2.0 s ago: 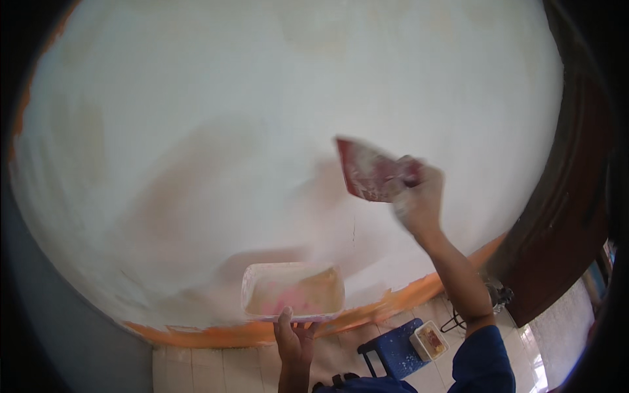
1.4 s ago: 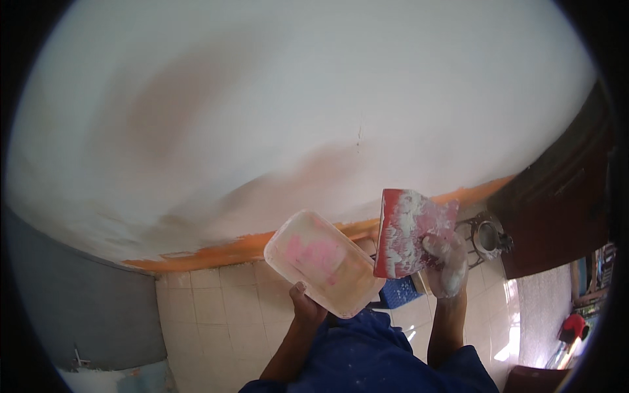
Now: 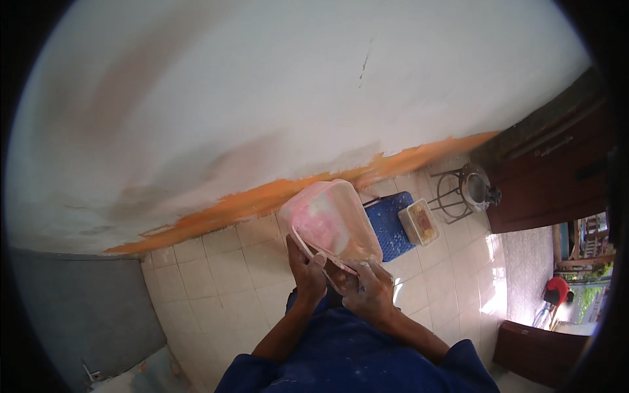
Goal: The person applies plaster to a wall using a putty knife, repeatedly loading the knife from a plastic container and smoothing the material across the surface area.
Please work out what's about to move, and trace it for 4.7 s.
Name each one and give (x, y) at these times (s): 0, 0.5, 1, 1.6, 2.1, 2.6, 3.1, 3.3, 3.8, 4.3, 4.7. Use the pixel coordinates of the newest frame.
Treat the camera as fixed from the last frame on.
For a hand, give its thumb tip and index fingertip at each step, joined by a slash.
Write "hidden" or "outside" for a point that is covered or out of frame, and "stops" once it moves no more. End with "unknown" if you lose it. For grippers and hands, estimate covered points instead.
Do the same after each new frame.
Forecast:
pink translucent plastic container: (330, 224) (329, 201) (318, 181) (308, 197) (308, 210) (302, 229) (289, 238) (282, 243) (275, 246) (277, 243) (273, 249)
red putty knife: (334, 261) (340, 226) (335, 199) (347, 167) (346, 188) (337, 201) (330, 175) (339, 184) (329, 189) (334, 186) (327, 190)
left hand: (322, 254)/(306, 228) (327, 230)/(307, 206) (311, 213)/(290, 189) (287, 195)/(304, 189) (290, 215)/(306, 210) (286, 234)/(294, 233) (272, 246)/(279, 236) (269, 252)/(276, 242) (261, 254)/(268, 244) (263, 251)/(272, 244) (259, 258)/(268, 251)
right hand: (353, 270)/(349, 264) (355, 237)/(358, 230) (346, 207)/(346, 196) (355, 176)/(355, 169) (359, 194)/(354, 186) (341, 206)/(340, 201) (335, 169)/(334, 170) (347, 187)/(345, 182) (333, 183)/(328, 180) (340, 189)/(338, 181) (331, 187)/(330, 185)

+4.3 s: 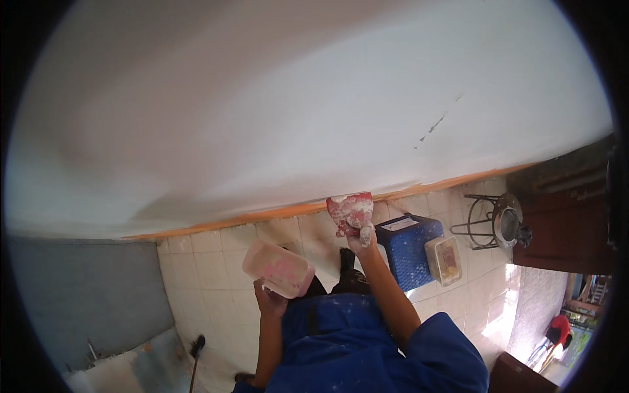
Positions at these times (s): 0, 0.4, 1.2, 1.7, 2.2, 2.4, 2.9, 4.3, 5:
left hand: (261, 278)/(274, 267) (257, 284)/(269, 273) (254, 282)/(267, 269) (256, 280)/(269, 266) (256, 282)/(270, 268) (254, 286)/(266, 271) (257, 282)/(269, 268) (250, 283)/(262, 270) (252, 277)/(264, 264)
right hand: (356, 217)/(356, 206) (348, 207)/(347, 203) (349, 205)/(345, 201) (356, 199)/(350, 195) (354, 198)/(347, 197) (357, 204)/(348, 200) (363, 198)/(359, 192) (358, 205)/(348, 203) (350, 209)/(343, 209)

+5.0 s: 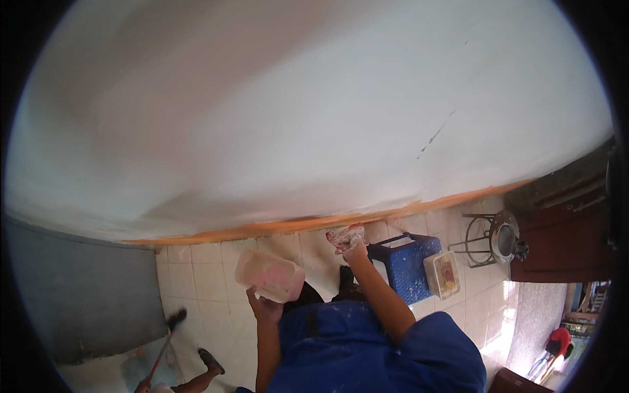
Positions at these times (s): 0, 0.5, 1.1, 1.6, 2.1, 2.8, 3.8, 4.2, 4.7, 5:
pink translucent plastic container: (269, 275) (265, 281) (266, 279) (262, 273) (259, 285) (241, 288) (240, 286) (238, 282) (241, 283) (237, 278)
red putty knife: (345, 237) (345, 235) (345, 237) (352, 242) (347, 225) (346, 229) (341, 235) (345, 226) (340, 231) (342, 218)
left hand: (253, 285)/(265, 274) (249, 292)/(261, 279) (248, 289)/(260, 276) (244, 281)/(258, 271) (241, 292)/(255, 281) (224, 296)/(238, 285) (227, 294)/(237, 285) (221, 292)/(234, 281) (229, 293)/(238, 279) (222, 290)/(233, 276)
right hand: (351, 225)/(344, 225) (362, 226)/(349, 222) (348, 227)/(346, 225) (355, 245)/(355, 241) (351, 222)/(352, 216) (359, 226)/(350, 222) (354, 227)/(347, 223) (357, 227)/(353, 220) (351, 227)/(342, 219) (351, 215)/(345, 209)

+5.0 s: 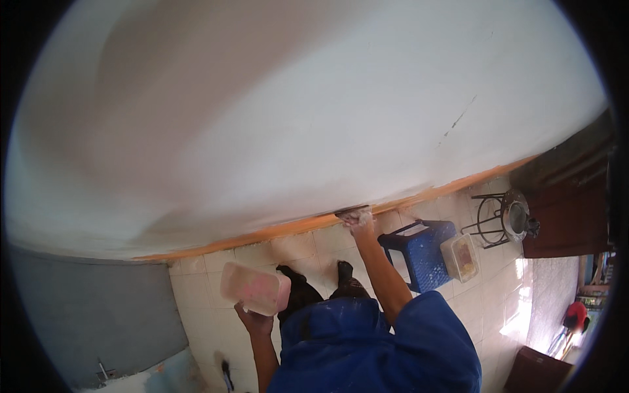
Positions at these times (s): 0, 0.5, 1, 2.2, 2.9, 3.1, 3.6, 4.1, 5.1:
pink translucent plastic container: (255, 288) (254, 289) (250, 289) (252, 291) (246, 293) (245, 299) (252, 291) (251, 295) (247, 298)
red putty knife: (353, 214) (355, 216) (357, 216) (362, 230) (366, 223) (363, 218) (363, 232) (372, 231) (356, 230)
left hand: (241, 301)/(251, 286) (246, 300)/(248, 292) (242, 301)/(246, 292) (244, 303)/(247, 293) (233, 307)/(239, 292) (236, 309)/(240, 298) (239, 307)/(243, 291) (253, 305)/(248, 295) (234, 309)/(240, 297)
right hand: (361, 209)/(354, 205) (361, 209)/(357, 205) (360, 212)/(356, 210) (367, 222)/(365, 217) (372, 222)/(372, 219) (372, 215)/(372, 208) (371, 232)/(372, 227) (377, 234)/(382, 228) (368, 228)/(364, 226)

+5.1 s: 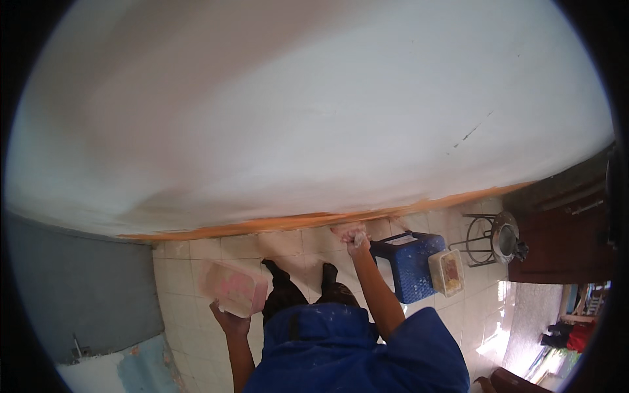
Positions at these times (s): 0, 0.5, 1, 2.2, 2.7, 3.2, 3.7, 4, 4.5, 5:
pink translucent plastic container: (234, 287) (229, 291) (226, 296) (265, 276) (254, 287) (252, 288) (252, 290) (248, 290) (239, 292) (240, 283)
red putty knife: (348, 231) (356, 230) (333, 215) (326, 246) (338, 216) (333, 245) (337, 220) (332, 240) (335, 218) (342, 215)
left hand: (219, 297)/(227, 285) (225, 302)/(224, 291) (226, 306)/(224, 290) (245, 287)/(259, 275) (251, 295)/(252, 286) (239, 297)/(248, 288) (238, 302)/(246, 289) (240, 299)/(245, 291) (234, 298)/(238, 291) (228, 290)/(233, 281)
right hand: (360, 230)/(356, 228) (368, 234)/(368, 230) (343, 212)/(341, 212) (337, 252)/(335, 250) (337, 217)/(337, 219) (339, 253)/(343, 252) (347, 219)/(342, 217) (346, 241)/(340, 238) (340, 217)/(339, 213) (344, 216)/(341, 212)

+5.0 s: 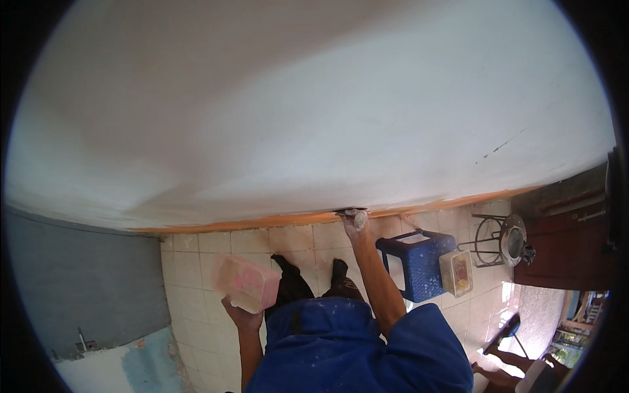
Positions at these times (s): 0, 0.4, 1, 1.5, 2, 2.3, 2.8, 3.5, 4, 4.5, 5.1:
pink translucent plastic container: (246, 283) (242, 285) (250, 280) (245, 282) (249, 275) (251, 276) (250, 286) (260, 284) (258, 289) stops
red putty knife: (351, 212) (357, 236) (356, 244) (360, 214) (361, 210) (348, 252) (371, 212) (365, 226) (357, 240) (348, 215) (340, 215)
left hand: (233, 290)/(239, 280) (238, 293)/(237, 285) (256, 289)/(247, 278) (259, 291)/(244, 280) (235, 284)/(244, 269) (247, 288)/(248, 272) (245, 294)/(245, 283) (262, 293)/(256, 281) (268, 297)/(259, 288) (242, 298)/(248, 288) (253, 294)/(255, 284)
right hand: (353, 212)/(349, 209) (360, 234)/(359, 229) (360, 249)/(362, 243) (367, 222)/(369, 217) (372, 215)/(369, 211) (357, 251)/(353, 248) (374, 208)/(368, 204) (369, 227)/(366, 223) (366, 246)/(362, 241) (356, 219)/(350, 215) (351, 217)/(342, 216)

